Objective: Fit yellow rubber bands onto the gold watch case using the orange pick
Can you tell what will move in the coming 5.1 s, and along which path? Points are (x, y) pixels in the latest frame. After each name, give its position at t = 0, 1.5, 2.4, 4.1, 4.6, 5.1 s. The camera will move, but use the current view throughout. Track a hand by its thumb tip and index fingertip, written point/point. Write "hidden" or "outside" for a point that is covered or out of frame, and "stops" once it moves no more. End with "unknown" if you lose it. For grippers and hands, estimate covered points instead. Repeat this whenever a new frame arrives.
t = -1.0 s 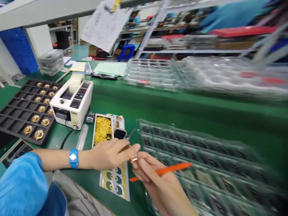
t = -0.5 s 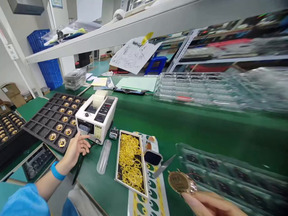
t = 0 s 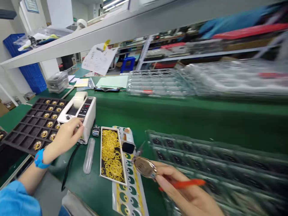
orange pick: (182, 184) (168, 170) (167, 171) (135, 143) (163, 153) (211, 171)
gold watch case: (145, 167) (134, 178) (134, 173) (165, 123) stops
left hand: (84, 128)/(82, 134) (142, 167)/(133, 175) (130, 158)/(121, 159) unknown
right hand: (153, 172)/(147, 174) (157, 168)/(152, 177) (155, 167)/(152, 176) (126, 143)/(128, 145) unknown

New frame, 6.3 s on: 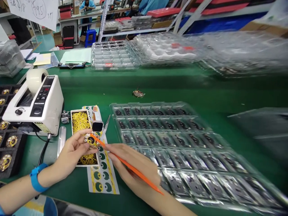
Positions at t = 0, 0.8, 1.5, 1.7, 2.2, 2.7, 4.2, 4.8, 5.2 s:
orange pick: (126, 164) (150, 165) (113, 154) (124, 153) (112, 155) (110, 168) (155, 108) (124, 173) (133, 148)
gold watch case: (92, 141) (87, 149) (94, 150) (88, 141) (92, 145) (88, 137) (87, 138) (92, 146) (94, 146)
dark round watch module: hidden hidden hidden hidden hidden hidden (135, 120) (95, 155) (103, 144)
left hand: (93, 142)/(94, 131) (95, 151)/(95, 146) (93, 157)/(100, 141) (88, 150)/(92, 133) (92, 152)/(97, 137) (89, 144)/(92, 131) (96, 146)/(96, 143) (97, 148)/(93, 156) (97, 152)/(101, 133)
right hand: (112, 154)/(102, 149) (132, 153)/(114, 151) (100, 149)/(100, 156) (104, 150)/(107, 159) (98, 148)/(96, 153) (96, 153)/(93, 158) (130, 117)/(133, 115) (111, 157)/(98, 155) (109, 142)/(106, 147)

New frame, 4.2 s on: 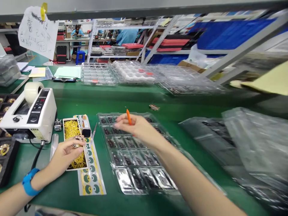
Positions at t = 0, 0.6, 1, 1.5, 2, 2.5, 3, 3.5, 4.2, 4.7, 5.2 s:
orange pick: (129, 117) (107, 167) (113, 148) (109, 148) (106, 149) (106, 149) (99, 153) (99, 153) (100, 150) (116, 179) (112, 177)
gold watch case: (79, 142) (83, 148) (84, 148) (87, 148) (87, 149) (87, 149) (86, 146) (85, 147) (87, 148) (89, 165) (91, 162)
dark round watch module: (117, 127) (85, 155) (92, 146) (88, 149) (86, 150) (87, 149) (86, 147) hidden hidden hidden hidden
left hand: (86, 148)/(86, 146) (86, 149)/(83, 157) (87, 153)/(89, 137) (86, 156)/(91, 139) (88, 157)/(91, 143) (89, 155)/(90, 143) (89, 148)/(87, 144) (86, 149)/(89, 151) (90, 150)/(87, 152) unknown
right hand: (113, 124)/(115, 123) (97, 156)/(87, 154) (96, 144)/(94, 148) (92, 148)/(92, 152) (91, 147)/(92, 153) (92, 146)/(92, 153) (90, 146)/(91, 150) (90, 147)/(91, 150) (91, 149)/(91, 153) (103, 174)/(95, 177) (97, 158)/(93, 161)

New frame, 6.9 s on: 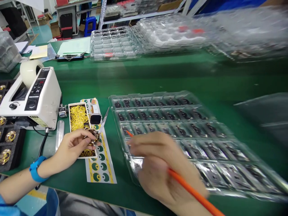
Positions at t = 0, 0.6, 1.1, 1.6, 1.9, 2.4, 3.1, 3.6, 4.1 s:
orange pick: (175, 175) (118, 145) (125, 161) (136, 181) (123, 136) (121, 136) (119, 139) (109, 146) (107, 152)
gold watch case: (94, 139) (94, 139) (91, 133) (91, 132) (96, 136) (96, 138) (95, 138) (93, 137) (93, 140)
dark round watch module: (94, 139) (94, 140) (97, 149) (100, 160) (97, 138) (96, 140) (95, 139) (93, 138) hidden
left hand: (94, 139)/(95, 140) (94, 143)/(99, 131) (90, 138)/(93, 126) (91, 139)/(94, 125) (95, 145)/(98, 128) (96, 146)/(101, 128) (98, 146)/(102, 131) (98, 139)/(95, 133) (90, 141)/(95, 143)
right hand: (143, 155)/(122, 154) (101, 140)/(98, 143) unknown

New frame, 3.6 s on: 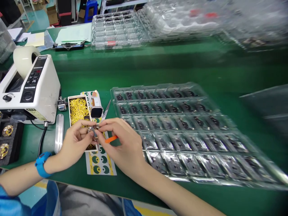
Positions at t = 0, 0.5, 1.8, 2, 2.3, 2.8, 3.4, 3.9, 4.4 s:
orange pick: (111, 139) (109, 145) (117, 148) (116, 147) (115, 147) (120, 148) (119, 142) (116, 143) (116, 141)
gold watch case: (94, 131) (94, 134) (90, 137) (91, 138) (90, 136) (90, 142) (90, 138) (94, 134) (94, 132)
left hand: (100, 132)/(95, 127) (91, 135)/(95, 137) (93, 139)/(94, 132) (93, 139)/(95, 132) (95, 138)/(94, 133) (96, 140)/(90, 140) (99, 136)/(91, 141) (87, 150)/(87, 129) (9, 119)/(13, 127)
right hand: (100, 130)/(100, 133) (101, 134)/(100, 136) (98, 135)/(96, 136) (97, 135)/(95, 136) (97, 134)/(96, 137) (100, 135)/(98, 142) (98, 132)/(111, 149) (98, 132)/(104, 148) (100, 139)/(94, 137)

